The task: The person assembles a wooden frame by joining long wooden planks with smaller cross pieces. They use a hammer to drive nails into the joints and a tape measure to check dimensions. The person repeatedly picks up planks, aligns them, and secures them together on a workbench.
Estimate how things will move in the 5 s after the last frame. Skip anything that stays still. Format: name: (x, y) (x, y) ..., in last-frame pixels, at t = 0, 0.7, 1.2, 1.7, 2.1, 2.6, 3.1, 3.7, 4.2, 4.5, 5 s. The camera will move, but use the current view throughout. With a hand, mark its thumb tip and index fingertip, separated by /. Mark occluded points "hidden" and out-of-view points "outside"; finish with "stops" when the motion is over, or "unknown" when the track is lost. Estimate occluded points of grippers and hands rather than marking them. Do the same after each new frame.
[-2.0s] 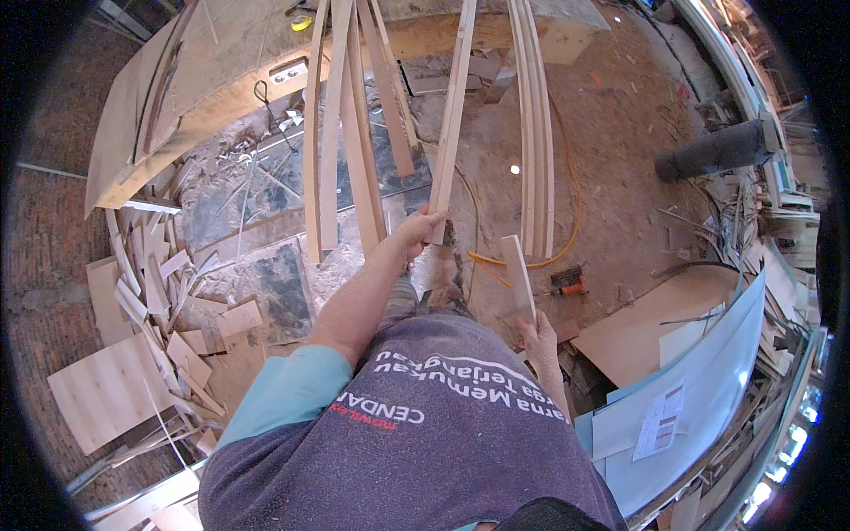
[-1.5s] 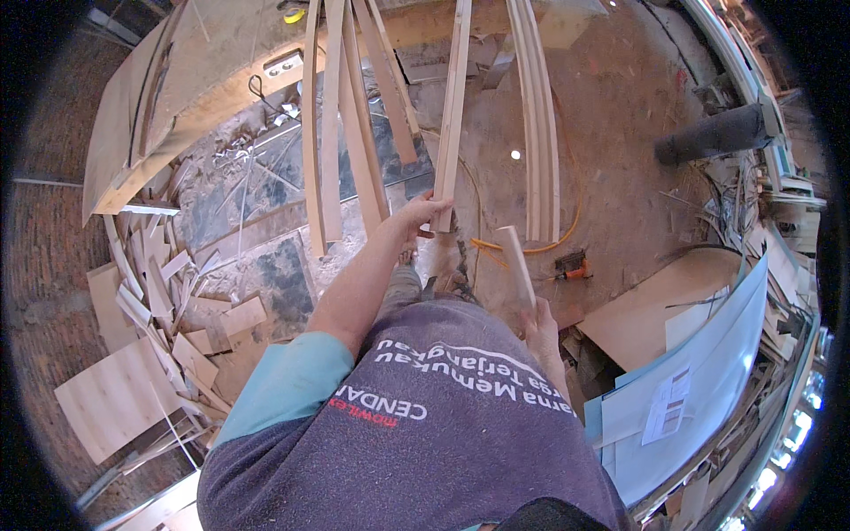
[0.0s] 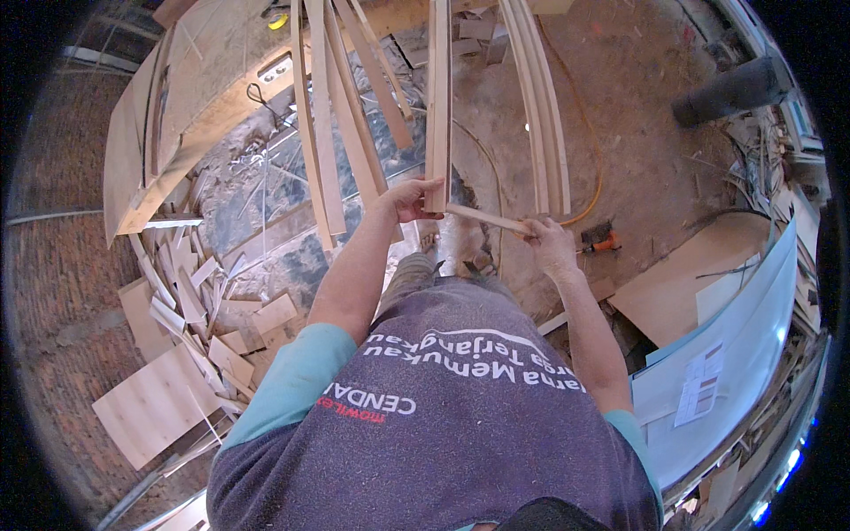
long joined wooden plank assembly: (438, 66) (438, 73) (437, 36) (436, 46) (450, 31) outside stops
short wooden cross piece: (489, 219) (483, 207) (528, 215) (541, 236) (553, 246) (535, 235) (458, 206) (281, 180) (200, 116) (154, 136) (161, 85)
left hand: (439, 179)/(440, 177) (436, 179)/(440, 179) (439, 182)/(444, 182) (440, 184)/(448, 185) (455, 186)/(458, 191) (449, 238)/(444, 244) (358, 305)/(366, 311) (247, 302)/(253, 300) (216, 277)/(221, 279) (193, 256)/(197, 259) (151, 210)/(151, 213)
right hand: (529, 239)/(528, 225) (524, 216)/(524, 204) (572, 238)/(569, 222) (564, 277)/(568, 263) (574, 286)/(579, 274) (550, 273)/(553, 257) (478, 250)/(494, 241) (328, 219)/(353, 194) (230, 132)/(239, 121) (174, 147)/(180, 138) (183, 93)/(189, 87)

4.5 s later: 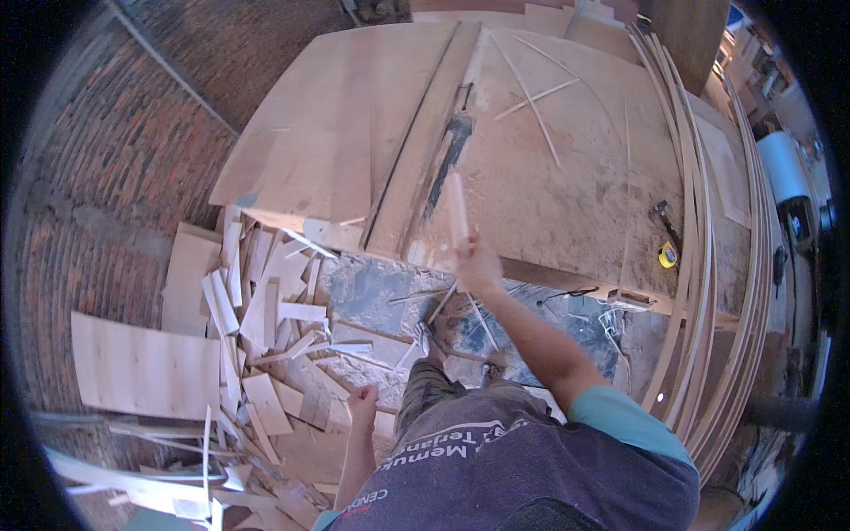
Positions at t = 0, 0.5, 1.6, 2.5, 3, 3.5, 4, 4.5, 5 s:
short wooden cross piece: (457, 215) (495, 136) (553, 94) (602, 133) stops
reddish plywood strip: (353, 133) (353, 133) (353, 133) (352, 117) (341, 95) (313, 103) stops
long thin wooden stick: (527, 97) (527, 97) (532, 58) (570, 79) stops
short thin wooden stick: (537, 98) (537, 98) (576, 69) (590, 73) stops
left hand: (375, 386)/(374, 387) (345, 276)/(337, 273) (375, 279)/(359, 281) (369, 213)/(336, 196) (321, 199)/(298, 182) (310, 229)/(303, 237) (320, 223)/(322, 229) (319, 219)/(317, 224) (334, 241)/(343, 250)
right hand: (461, 252)/(472, 244) (504, 174)/(511, 170) (548, 115)/(553, 117) (530, 226)/(535, 214) (466, 305)/(475, 297) (486, 278)/(509, 291) (477, 263)/(484, 272) (482, 262)/(493, 270) (504, 253)/(503, 262)

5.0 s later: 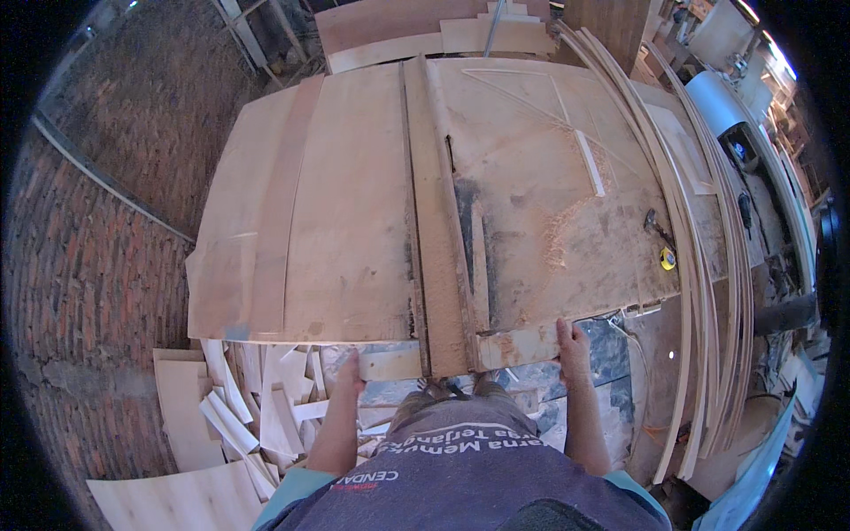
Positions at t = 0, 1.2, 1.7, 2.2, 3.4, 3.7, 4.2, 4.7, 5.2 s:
T-shaped wooden saw fence: (436, 226) (390, 239) (377, 216) (381, 197) stops
hammer with dark handle: (659, 230) (659, 230) (659, 230) (659, 230) (637, 204) (575, 264) (550, 301) (545, 283) (568, 268)
left hand: (355, 347)/(366, 350) (321, 372)/(338, 373) (326, 351)/(339, 359) (329, 367)/(352, 377) (421, 398)/(426, 412) (401, 395)/(413, 404) (405, 417)/(408, 425) (414, 411)/(412, 419) (436, 401)/(432, 410)
right hand: (557, 323)/(553, 328) (469, 379)/(464, 343) (451, 360)/(453, 323) (570, 309)/(577, 306) (637, 213)/(632, 204) (574, 273)/(567, 268) (527, 287)/(523, 282) (544, 293)/(545, 281) (556, 280)/(555, 262)

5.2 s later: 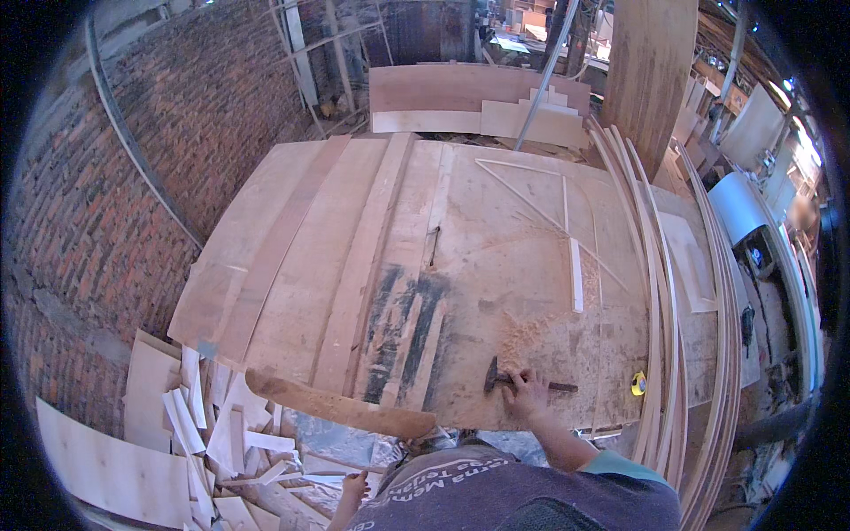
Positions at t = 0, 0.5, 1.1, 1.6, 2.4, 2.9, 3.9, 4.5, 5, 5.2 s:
T-shaped wooden saw fence: (359, 265) (359, 265) (359, 265) (362, 292) (359, 291) (351, 288) (358, 285) (322, 353) (320, 365) (319, 365)
hammer with dark handle: (521, 381) (522, 382) (526, 392) (419, 378) (360, 382) (355, 377) (384, 369) (388, 274) (365, 251) (366, 242)
left hand: (367, 469)/(364, 476) (367, 467)/(362, 471) (330, 452)/(344, 459) (338, 412)/(343, 419) (345, 409)/(345, 418) (340, 410)/(342, 418) (327, 405)/(334, 409) (280, 519)/(287, 516) outside outside
right hand: (508, 389)/(511, 371) (506, 390)/(514, 372) (515, 390)/(521, 383) (437, 396)/(435, 385) (386, 385)/(373, 370) (384, 383)/(369, 369) (408, 382)/(406, 367) (398, 291)/(402, 277) (376, 268)/(379, 253) (377, 264)/(381, 248)

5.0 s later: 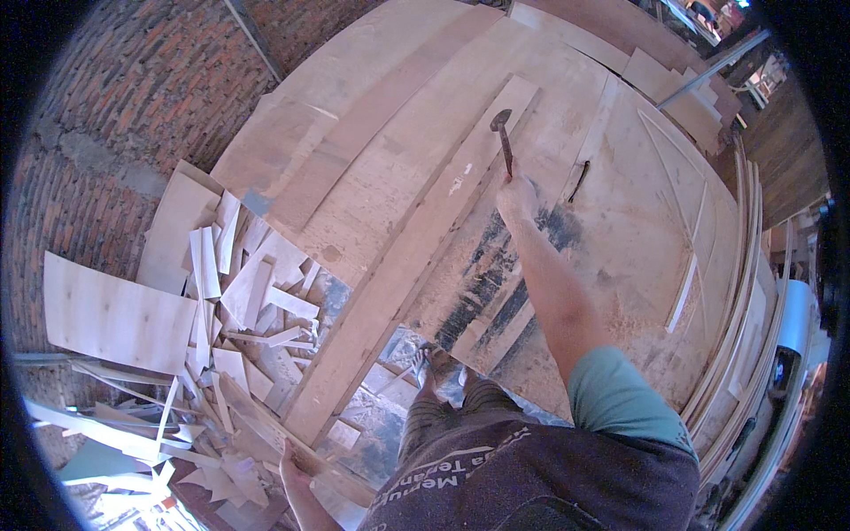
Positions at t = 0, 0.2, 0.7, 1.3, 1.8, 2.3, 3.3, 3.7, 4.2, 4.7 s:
T-shaped wooden saw fence: (398, 265) (398, 265) (393, 277) (393, 227) (411, 220) (409, 213) (429, 186) (472, 241) (517, 313) (514, 304)
hammer with dark handle: (507, 153) (514, 143) (502, 144) (568, 314) (519, 307) (411, 265) (595, 387) (591, 397) stops
left hand: (284, 441)/(294, 437) (284, 441)/(295, 437) (287, 441)/(298, 436) (305, 344)/(309, 341) (329, 339)/(333, 338) (328, 338)/(331, 339) (267, 285)/(274, 279) (292, 357)/(285, 339) (454, 435)/(455, 417) (383, 395)/(371, 389)
right hand: (509, 175)/(517, 159) (513, 172)/(523, 155) (509, 167)/(515, 156) (565, 332)/(566, 328) (518, 341)/(529, 320) (431, 298)/(422, 264) (554, 406)/(569, 396) (479, 423)/(487, 403) (497, 492)/(511, 458) (529, 445)/(519, 439)

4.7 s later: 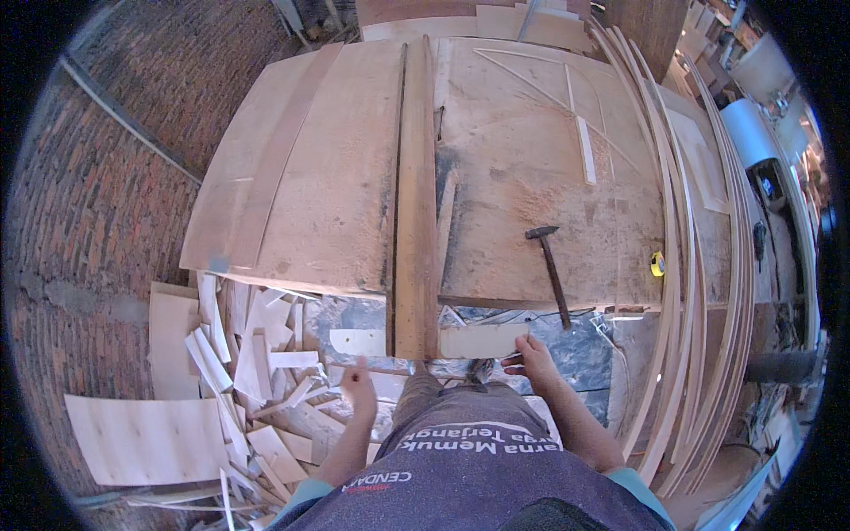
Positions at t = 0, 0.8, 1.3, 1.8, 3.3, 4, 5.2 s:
T-shaped wooden saw fence: (416, 219) (402, 201) (404, 185) (412, 164) stops
yellow tape measure: (657, 264) (657, 264) (657, 264) (657, 264) (675, 358) (555, 484) (542, 526)
long narrow wooden strip: (665, 226) (665, 226) (665, 226) (665, 226) (665, 226) (646, 331) (645, 352)
left hand: (373, 361)/(363, 365) (308, 290)/(310, 300) (305, 281)/(313, 288) (322, 311)/(323, 316) (399, 357)/(391, 355) (492, 424)/(482, 415) (537, 495)/(541, 491)
right hand: (518, 337)/(509, 340) (492, 324)/(486, 328) (482, 315)/(478, 324) (626, 287)/(632, 281) (690, 359)/(688, 340) (543, 475)/(557, 462) (534, 516)/(551, 503)

